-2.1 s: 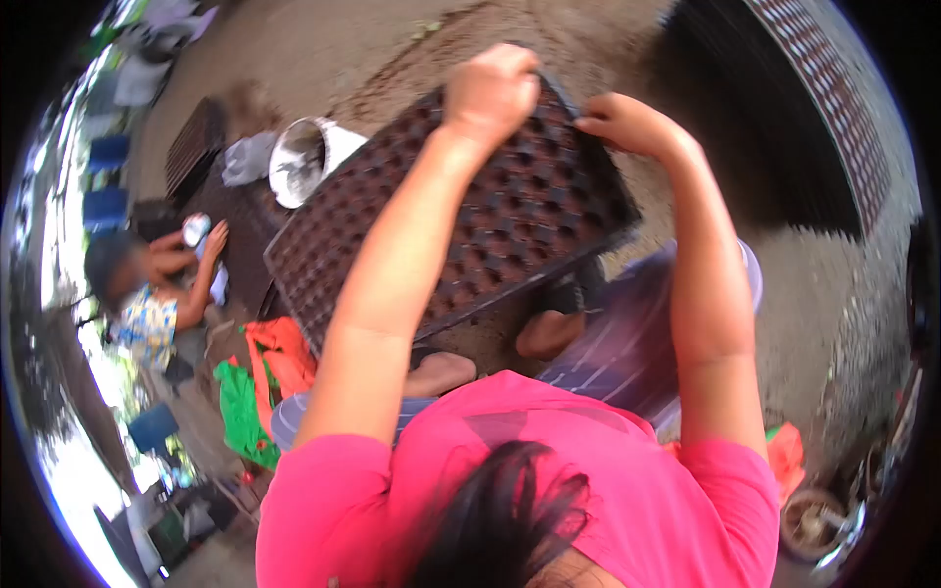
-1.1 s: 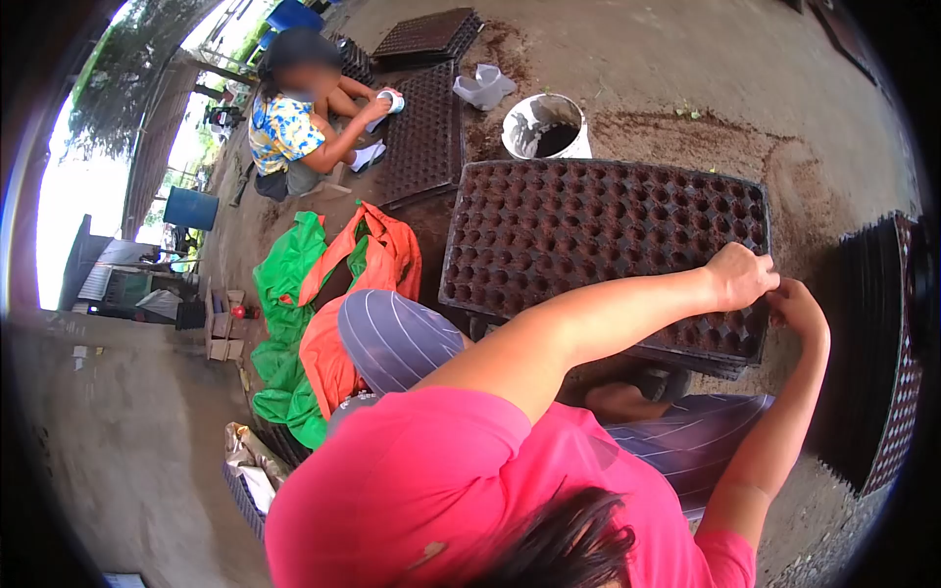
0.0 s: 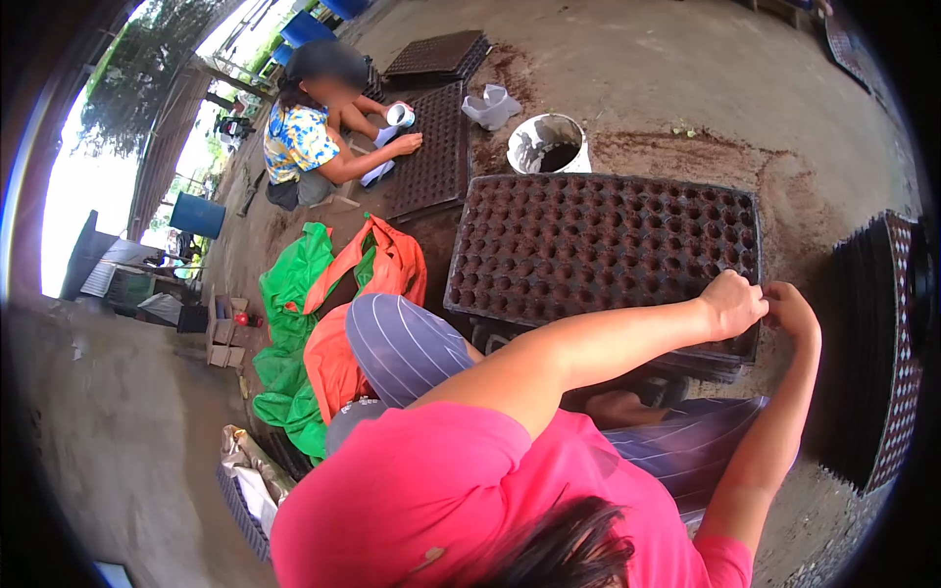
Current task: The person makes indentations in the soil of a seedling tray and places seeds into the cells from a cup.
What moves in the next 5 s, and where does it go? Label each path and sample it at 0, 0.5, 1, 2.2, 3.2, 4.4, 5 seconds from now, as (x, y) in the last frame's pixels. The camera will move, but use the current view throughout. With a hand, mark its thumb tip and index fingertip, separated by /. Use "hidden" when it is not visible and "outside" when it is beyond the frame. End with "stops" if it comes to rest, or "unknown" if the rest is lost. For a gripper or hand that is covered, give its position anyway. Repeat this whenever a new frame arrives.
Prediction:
small gray dibber: hidden (757, 278) hidden hidden hidden hidden (612, 254)
left hand: (751, 312)/(749, 311) (760, 283)/(759, 270) (758, 340)/(760, 339) (757, 286)/(759, 283) (752, 216)/(753, 210) (743, 231)/(744, 227) (608, 246)/(618, 239)
right hand: (762, 303)/(760, 305) (750, 303)/(754, 314) (753, 308)/(753, 316) (754, 315)/(757, 322) (757, 316)/(759, 319) (767, 304)/(769, 304) (783, 265)/(797, 243)

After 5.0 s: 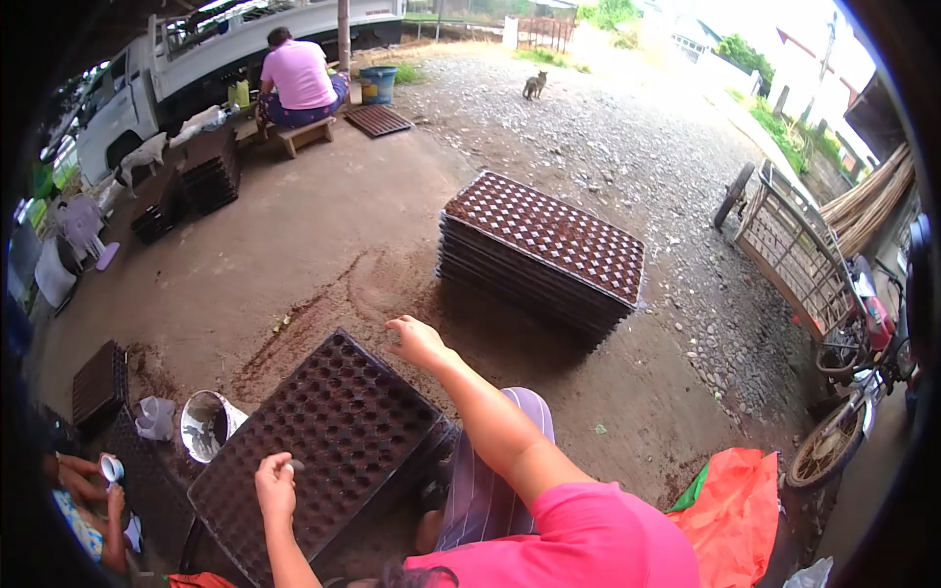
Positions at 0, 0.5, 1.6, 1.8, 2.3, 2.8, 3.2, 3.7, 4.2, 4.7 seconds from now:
small gray dibber: (296, 466) hidden (272, 476) hidden hidden hidden hidden hidden hidden hidden
left hand: (288, 464)/(289, 454) (284, 428)/(264, 399) (281, 477)/(276, 470) (284, 482)/(280, 474) (284, 459)/(287, 452) (231, 477)/(222, 461) outside/(205, 583) outside unknown
right hand: (390, 348)/(386, 323) (305, 372)/(269, 389) (357, 374)/(369, 346) (354, 370)/(369, 345) (348, 372)/(359, 349) (338, 387)/(339, 364) (335, 420)/(332, 388) unknown

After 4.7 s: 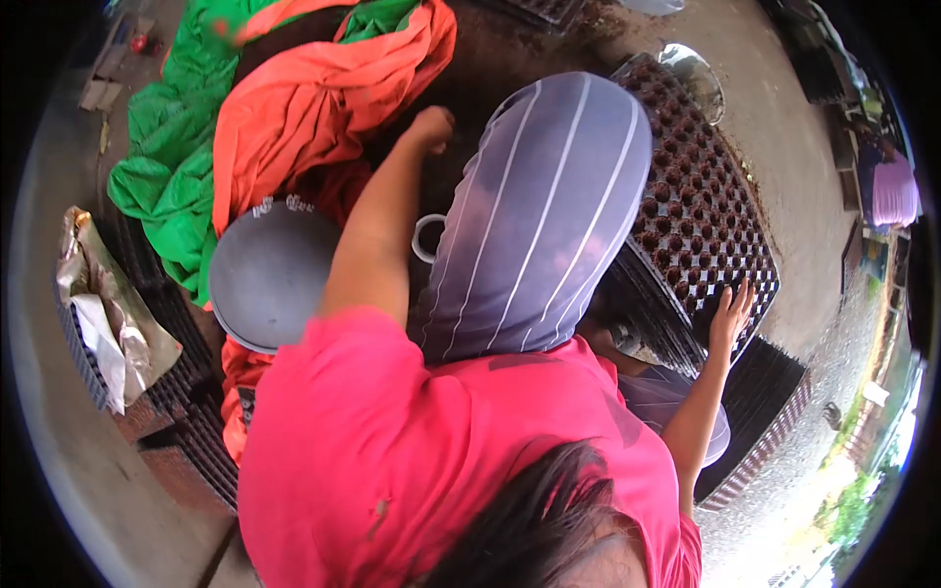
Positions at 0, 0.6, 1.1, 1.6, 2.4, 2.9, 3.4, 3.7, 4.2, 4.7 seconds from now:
white plastic seed cup: (429, 238) (440, 148) outside (785, 374) (780, 259) (756, 194) (776, 294) (773, 392) (733, 338) (717, 313)
left hand: (442, 134)/(449, 129) (450, 227)/(453, 186) (489, 14)/outside (749, 390)/(838, 381) (755, 307)/(826, 225) (763, 241)/(794, 148) (739, 328)/(827, 276) (737, 405)/(829, 387) (717, 368)/(787, 327) (708, 342)/(775, 292)
right hand: (728, 287)/(745, 277) (742, 259)/(755, 250) (729, 299)/(743, 284) (734, 358)/(806, 340) (792, 347)/(812, 334) (781, 319)/(794, 310) (778, 393)/(797, 384) (782, 461)/(797, 452) (729, 339)/(730, 336) (720, 322)/(721, 313)

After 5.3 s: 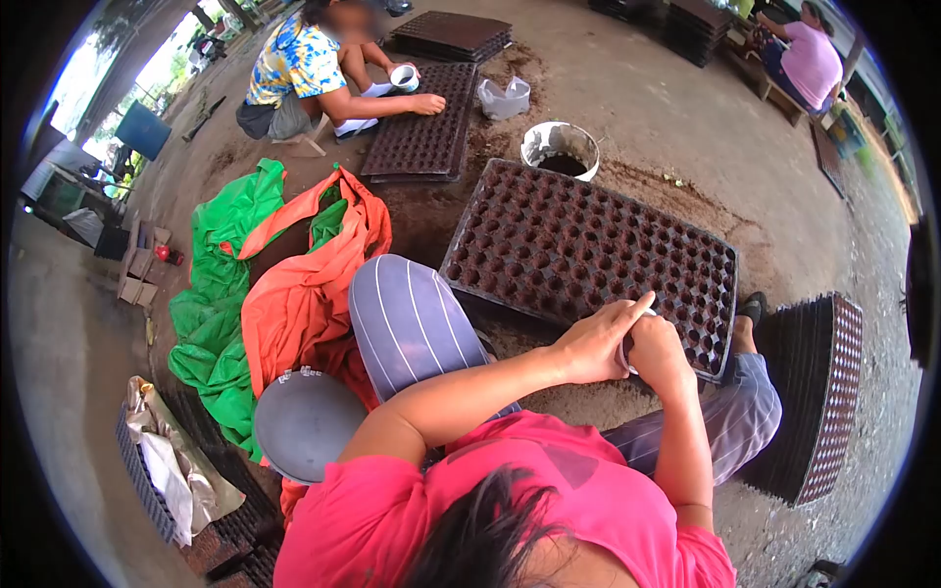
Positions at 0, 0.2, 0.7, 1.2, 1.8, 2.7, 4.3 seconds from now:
white plastic seed cup: (629, 348) (631, 352) (637, 360) (652, 339) (635, 294) hidden (640, 283)
left hand: (623, 367)/(650, 290) (625, 371)/(652, 294) (632, 383)/(661, 302) (635, 374)/(658, 292) (624, 331)/(632, 245) unknown
right hand: (635, 342)/(632, 337) (639, 345)/(634, 339) (645, 350)/(642, 347) (672, 341)/(668, 337) (737, 253)/(733, 247) (734, 249)/(733, 243) (739, 264)/(733, 260)

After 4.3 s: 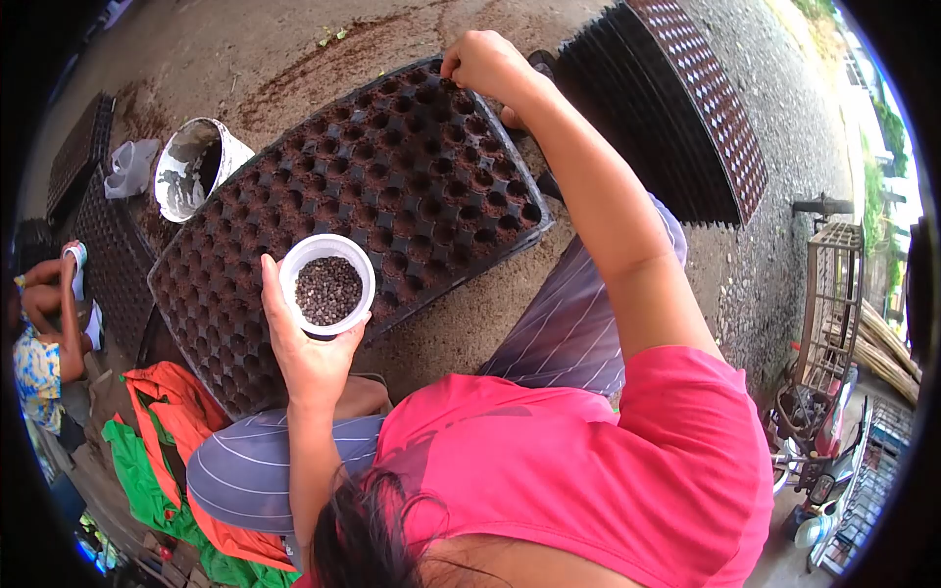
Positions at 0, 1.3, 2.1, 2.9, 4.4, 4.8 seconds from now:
white plastic seed cup: (326, 285) hidden (351, 294) (350, 295) (370, 323) (374, 319)
right hand: (457, 72)/(445, 73) (356, 318)/(351, 302) (428, 175)/(422, 164) (486, 124)/(476, 116) (391, 341)/(391, 332) (516, 160)/(508, 149)

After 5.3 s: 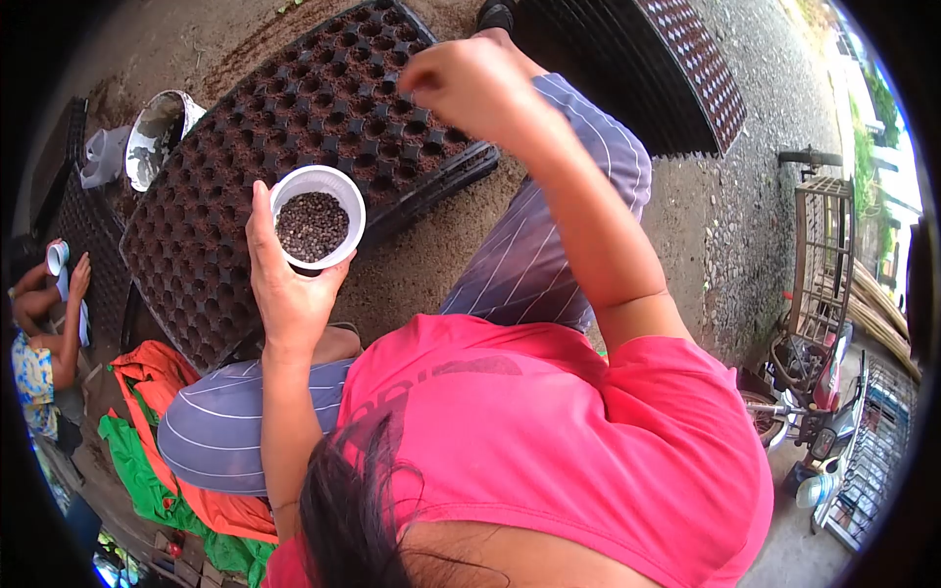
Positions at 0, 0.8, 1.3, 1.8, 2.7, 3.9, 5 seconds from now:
white plastic seed cup: (315, 218) (315, 220) (317, 217) (320, 221) (322, 237) (317, 228) (306, 225)
left hand: (343, 248)/(260, 181) (341, 247)/(260, 181) (343, 249)/(263, 179) (345, 252)/(267, 183) (369, 256)/(293, 185) (341, 252)/(263, 190) (333, 250)/(252, 190)
right hand: (420, 113)/(405, 102) (446, 83)/(436, 80) (471, 93)/(463, 88) (486, 118)/(472, 112) (341, 242)/(336, 229) (381, 159)/(372, 150) (427, 87)/(415, 83)

